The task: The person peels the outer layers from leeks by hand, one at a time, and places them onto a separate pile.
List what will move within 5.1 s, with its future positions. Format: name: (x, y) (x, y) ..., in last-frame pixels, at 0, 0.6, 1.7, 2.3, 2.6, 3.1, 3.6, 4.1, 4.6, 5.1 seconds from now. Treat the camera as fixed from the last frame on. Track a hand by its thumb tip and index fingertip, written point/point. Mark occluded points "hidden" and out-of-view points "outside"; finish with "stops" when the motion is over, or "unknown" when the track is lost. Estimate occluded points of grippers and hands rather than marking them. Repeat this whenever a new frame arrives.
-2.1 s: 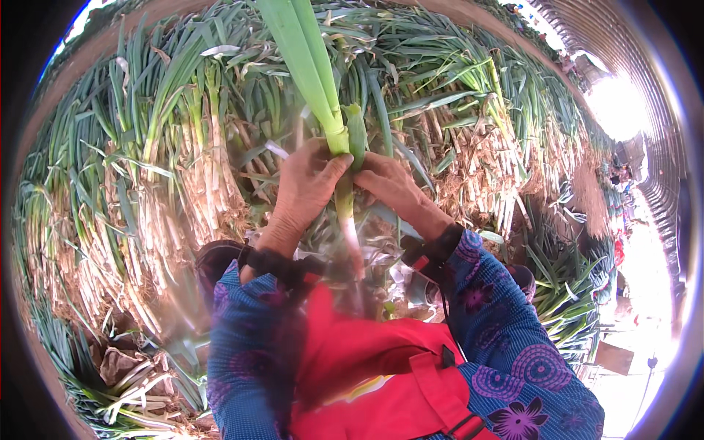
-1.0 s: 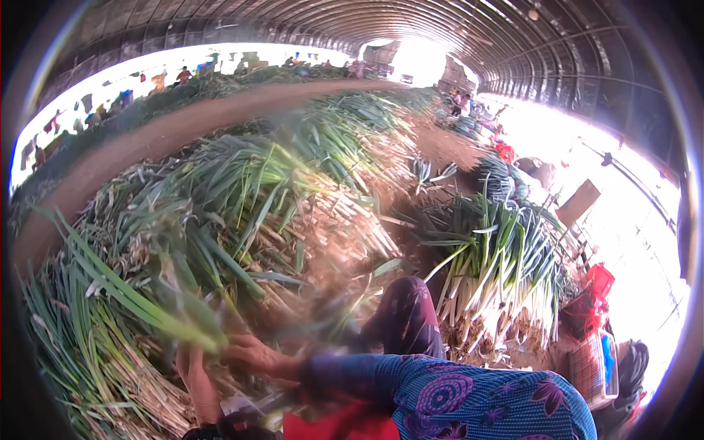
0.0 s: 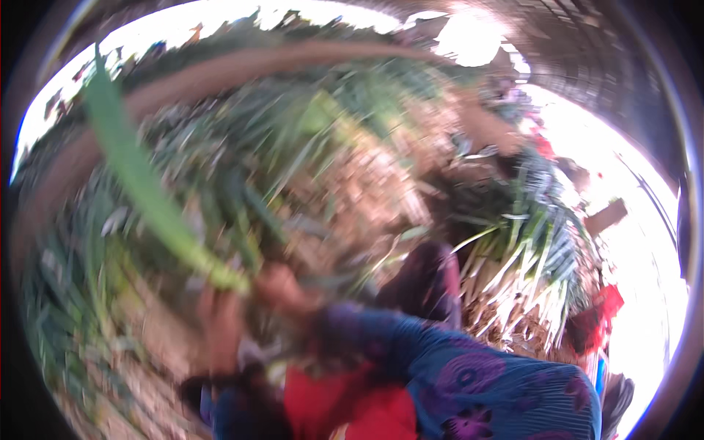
long leek with green leaves: (223, 275) (212, 286) (165, 339) (175, 353) (176, 347) (181, 348) (184, 360) (181, 341) (188, 324) (168, 323)
left hand: (221, 304)/(216, 287) (208, 296)/(209, 280) (117, 331)/(122, 325) (133, 347)/(135, 346) (136, 345)/(137, 343) (135, 346)/(139, 345) (129, 360)/(130, 357) (149, 334)/(154, 331) (165, 316)/(176, 313) (228, 350)/(229, 335)
right hand: (249, 303)/(250, 300) (250, 307)/(250, 313) (290, 316)/(295, 311) (274, 355)/(266, 362) (267, 350)/(249, 353) (285, 353)/(268, 349) (391, 308)/(385, 322) (339, 296)/(331, 281) (299, 350)/(296, 354) (293, 337)/(295, 358)

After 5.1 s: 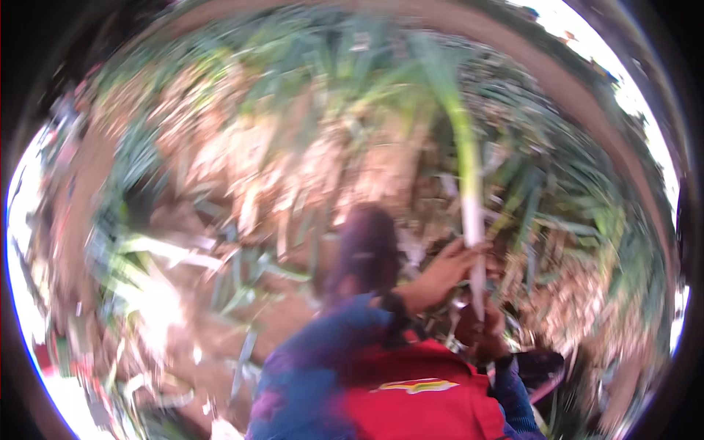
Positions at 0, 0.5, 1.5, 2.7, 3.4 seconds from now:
long leek with green leaves: (470, 181) (139, 211) hidden hidden hidden
long leek with green leaves: (496, 227) (496, 227) (496, 227) (499, 215) (513, 279)
left hand: (480, 254)/(487, 249) (180, 240)/(186, 236) (231, 237)/(226, 218) (476, 182)/(478, 180) (498, 208)/(496, 208)
right hand: (492, 308)/(474, 315) (426, 229)/(418, 219) (500, 280)/(499, 287) (486, 223)/(479, 224) (495, 307)/(488, 308)

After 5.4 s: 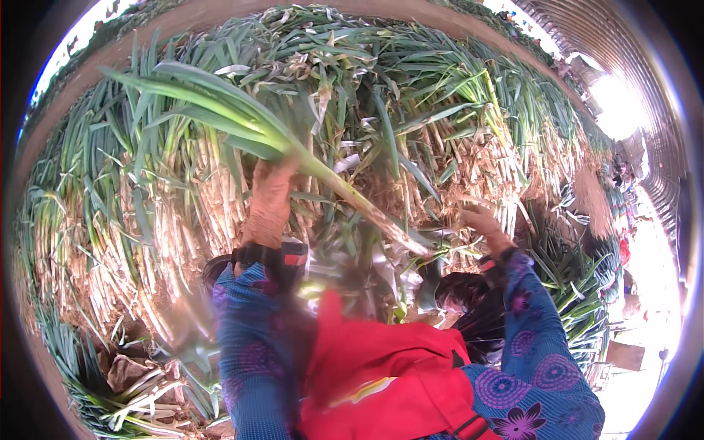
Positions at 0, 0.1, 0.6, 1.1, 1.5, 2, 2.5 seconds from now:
long leek with green leaves: (312, 165) (330, 161) (365, 167) (424, 184) (455, 196) (472, 192) (495, 191)
left hand: (296, 153)/(290, 144) (317, 151)/(311, 140) (358, 168)/(358, 148) (423, 204)/(425, 184) (433, 197)/(435, 194) (449, 190)/(446, 187) (462, 205)/(460, 202)
right hand: (467, 212)/(463, 210) (442, 199)/(443, 192) (400, 236)/(399, 235) (417, 187)/(410, 163) (465, 162)/(454, 157) (496, 159)/(485, 153) (527, 158)/(506, 155)

